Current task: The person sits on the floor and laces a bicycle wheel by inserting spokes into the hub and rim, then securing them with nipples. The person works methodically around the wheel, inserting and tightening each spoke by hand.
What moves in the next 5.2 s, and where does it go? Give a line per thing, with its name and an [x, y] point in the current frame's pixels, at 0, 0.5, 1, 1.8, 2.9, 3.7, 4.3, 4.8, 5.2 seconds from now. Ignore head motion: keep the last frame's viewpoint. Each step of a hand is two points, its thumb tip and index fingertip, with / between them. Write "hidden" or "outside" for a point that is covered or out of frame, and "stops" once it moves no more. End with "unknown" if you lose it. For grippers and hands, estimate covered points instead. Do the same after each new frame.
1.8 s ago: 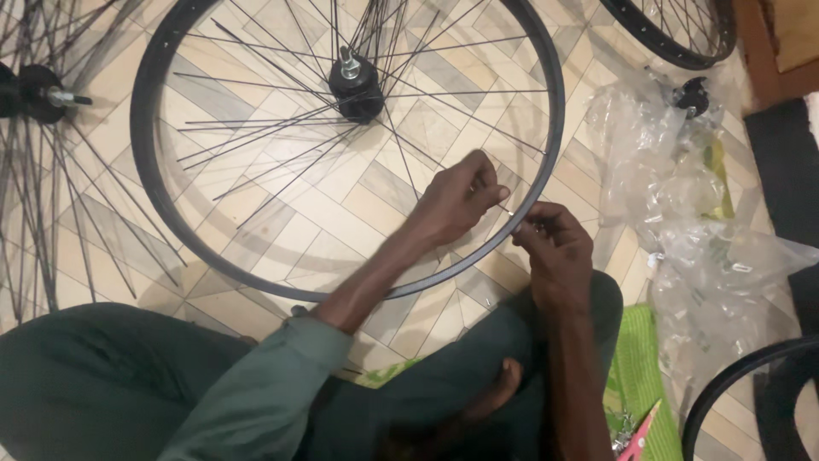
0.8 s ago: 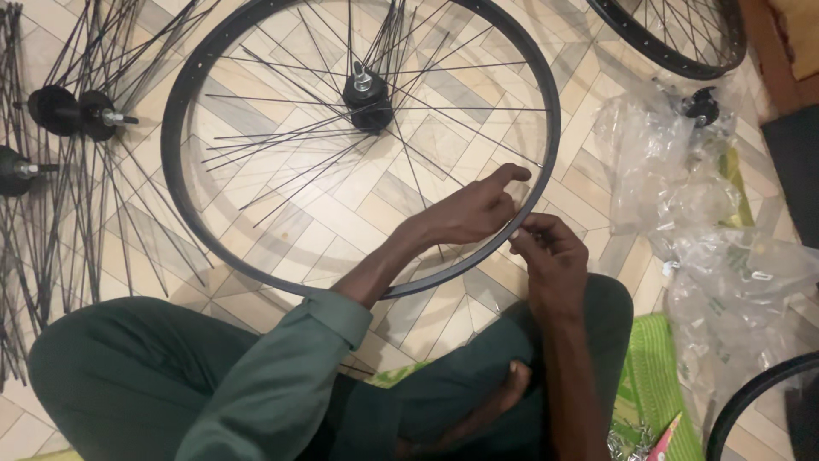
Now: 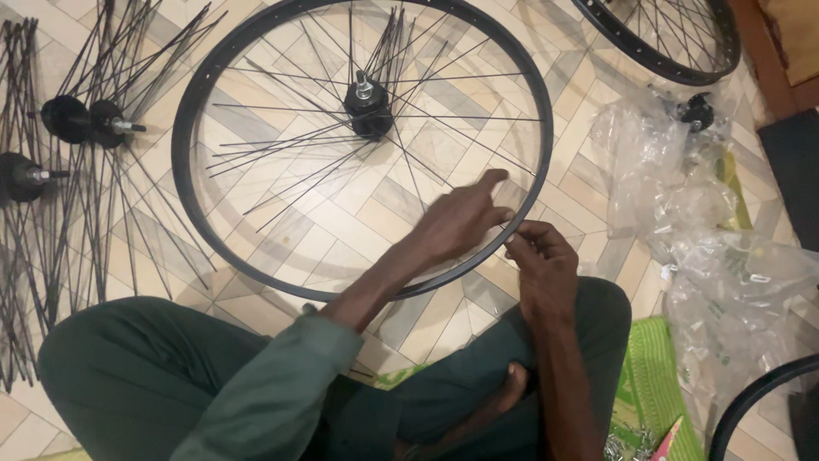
partly laced black bicycle wheel: [367, 111] [374, 112] [369, 110] [367, 108] [359, 105] [372, 122] [377, 123] stops
left hand: [507, 216]/[500, 175] [481, 230]/[473, 231] [503, 201]/[491, 209] [489, 185]/[484, 196] [489, 181]/[449, 159] [527, 217]/[511, 223] [520, 227]/[513, 225] [516, 220]/[529, 197] [526, 224]/[535, 194]
right hand: [510, 240]/[514, 230] [541, 237]/[541, 225] [548, 238]/[542, 237] [517, 232]/[525, 226] [511, 221]/[515, 216] [525, 235]/[530, 222] [523, 244]/[526, 235] [524, 241]/[531, 230] [529, 245]/[532, 235]

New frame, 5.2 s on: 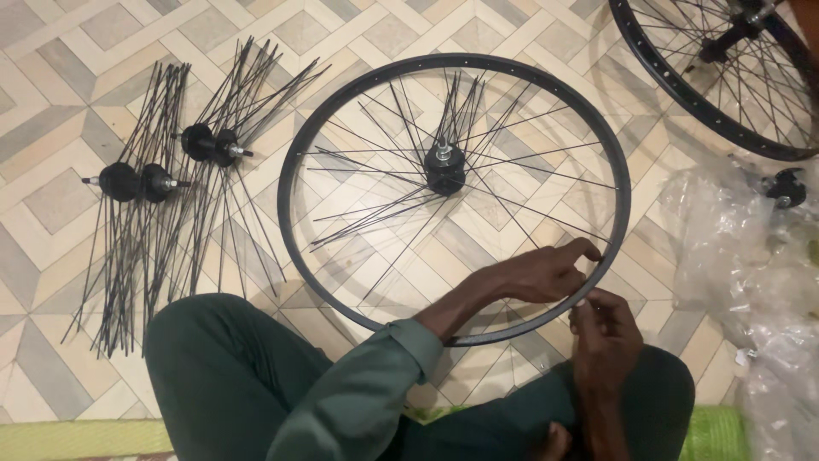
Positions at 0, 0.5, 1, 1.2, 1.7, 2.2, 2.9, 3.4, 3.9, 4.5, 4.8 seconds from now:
left hand: [580, 282]/[592, 253] [579, 289]/[598, 253] [577, 284]/[593, 255] [580, 288]/[594, 262] [422, 227]/[418, 195] [521, 257]/[507, 249] [425, 184]/[432, 165] [440, 206]/[431, 195] [437, 216]/[432, 220] [436, 198]/[436, 171] [428, 181]/[432, 159]
right hand: [582, 304]/[586, 295] [584, 308]/[589, 300] [596, 319]/[606, 300] [600, 310]/[600, 298] [583, 302]/[590, 297] [597, 290]/[605, 286] [587, 295]/[591, 295] [600, 289]/[601, 286] [600, 299]/[592, 299] [573, 300]/[573, 296] [563, 312]/[547, 315]

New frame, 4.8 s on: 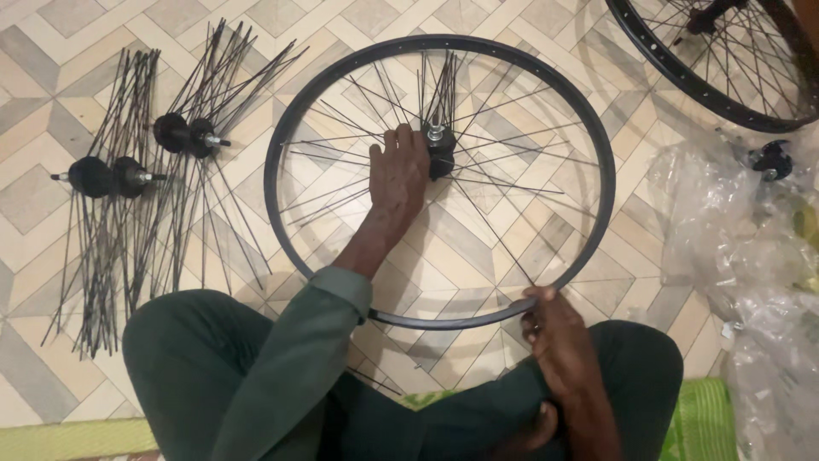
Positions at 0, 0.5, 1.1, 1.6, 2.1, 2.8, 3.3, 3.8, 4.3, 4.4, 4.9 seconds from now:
left hand: [410, 164]/[414, 140] [423, 135]/[430, 109] [425, 174]/[423, 144] [428, 177]/[421, 161] [463, 193]/[452, 168] [512, 198]/[489, 189] [544, 257]/[556, 244] [564, 242]/[574, 237] [562, 236]/[569, 228] stops
right hand: [550, 292]/[534, 295] [523, 297]/[515, 311] [578, 282]/[560, 288] [556, 282]/[555, 282] [553, 291]/[551, 290] [581, 290]/[574, 278] [580, 290]/[576, 278] [605, 270]/[604, 261] [592, 256]/[601, 251] [591, 254]/[601, 248] [587, 267]/[594, 260]

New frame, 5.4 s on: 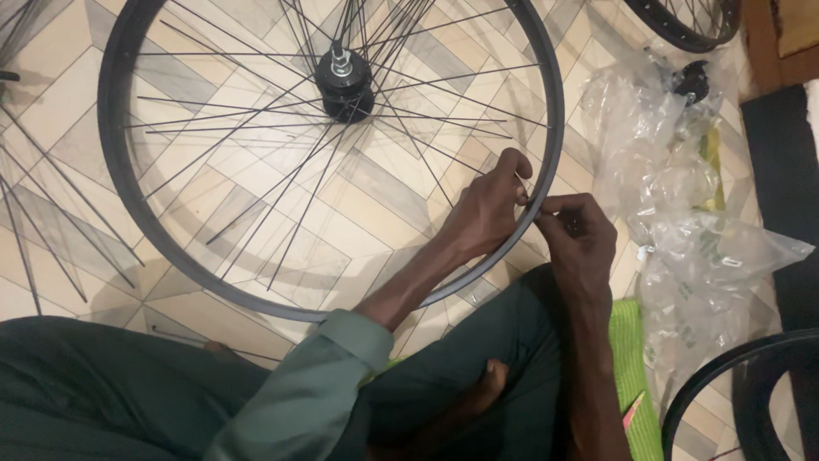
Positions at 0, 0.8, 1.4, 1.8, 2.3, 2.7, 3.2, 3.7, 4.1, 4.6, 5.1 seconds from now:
partly laced black bicycle wheel: [343, 90] [347, 92] [351, 94] [351, 95] [352, 96] [355, 99] [367, 107] [364, 110] [368, 114] [368, 118] [370, 123]
left hand: [530, 209]/[522, 175] [529, 194]/[527, 171] [526, 190]/[524, 175] [529, 189]/[524, 178] [530, 191]/[529, 182] [535, 203]/[533, 186] [562, 214]/[559, 169] [546, 208]/[548, 173] [552, 212]/[554, 172] [549, 217]/[548, 179] [549, 220]/[557, 170]
right hand: [539, 213]/[548, 206] [540, 206]/[539, 203] [545, 210]/[549, 208] [542, 208]/[545, 208] [543, 213]/[547, 206] [544, 215]/[546, 206] [545, 225]/[550, 213] [543, 226]/[551, 212] [545, 229]/[551, 220] [548, 233]/[549, 222] [549, 237]/[551, 227]

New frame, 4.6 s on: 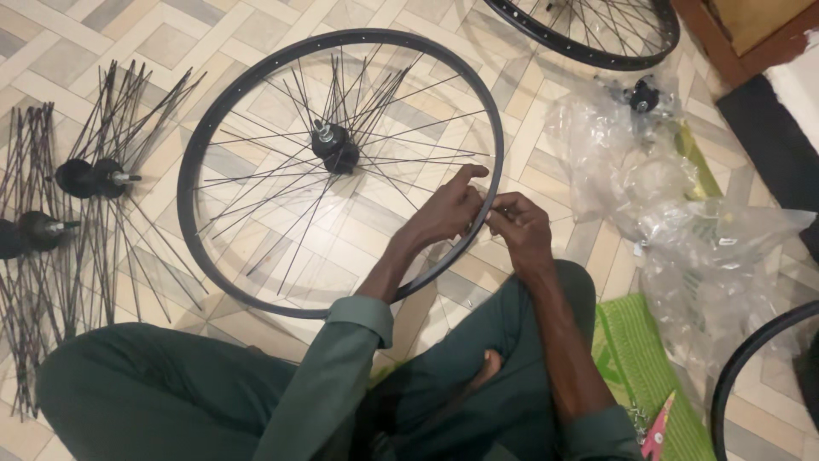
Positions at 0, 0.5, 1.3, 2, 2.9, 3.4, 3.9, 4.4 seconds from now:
partly laced black bicycle wheel: [335, 150] [336, 151] [337, 153] [338, 150] [337, 149] [320, 139] [307, 129] [309, 129]
left hand: [479, 198]/[480, 173] [481, 201]/[484, 165] [462, 202]/[461, 203] [469, 191]/[462, 195] [466, 196]/[459, 196] [448, 184]/[437, 183] [441, 173]/[435, 179] [442, 178]/[450, 162]
right hand: [488, 214]/[489, 205] [486, 215]/[487, 208] [519, 208]/[529, 202] [495, 210]/[500, 201] [486, 219]/[497, 206] [467, 205]/[469, 199] [449, 189]/[452, 185] [448, 194]/[451, 187]

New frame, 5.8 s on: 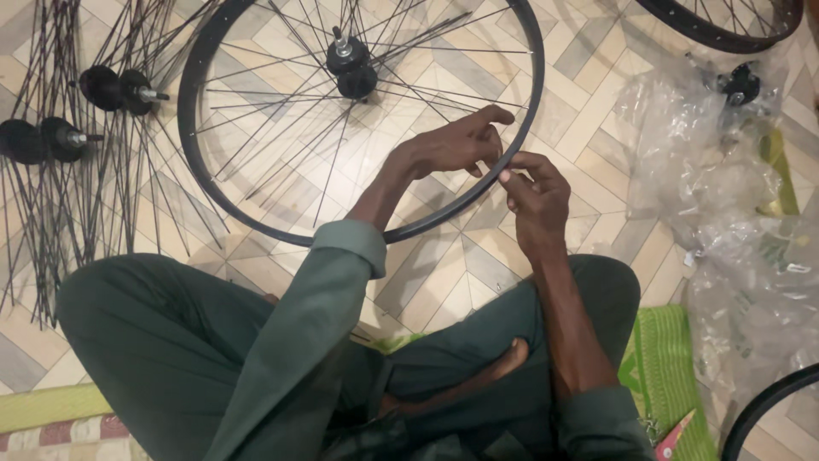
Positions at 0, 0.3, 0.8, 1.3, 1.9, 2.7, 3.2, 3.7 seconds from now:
left hand: [501, 153]/[512, 124] [503, 138]/[519, 107] [502, 144]/[516, 115] [476, 135]/[475, 102] [380, 156]/[357, 134] [368, 132]/[354, 116] [390, 118]/[394, 88] [341, 65]/[341, 29]
right hand: [505, 174]/[510, 163] [572, 181]/[541, 177] [587, 162]/[544, 189] [550, 170]/[530, 171] [507, 199]/[498, 200] [481, 180]/[487, 185] [498, 164]/[501, 165] [465, 211]/[475, 211]

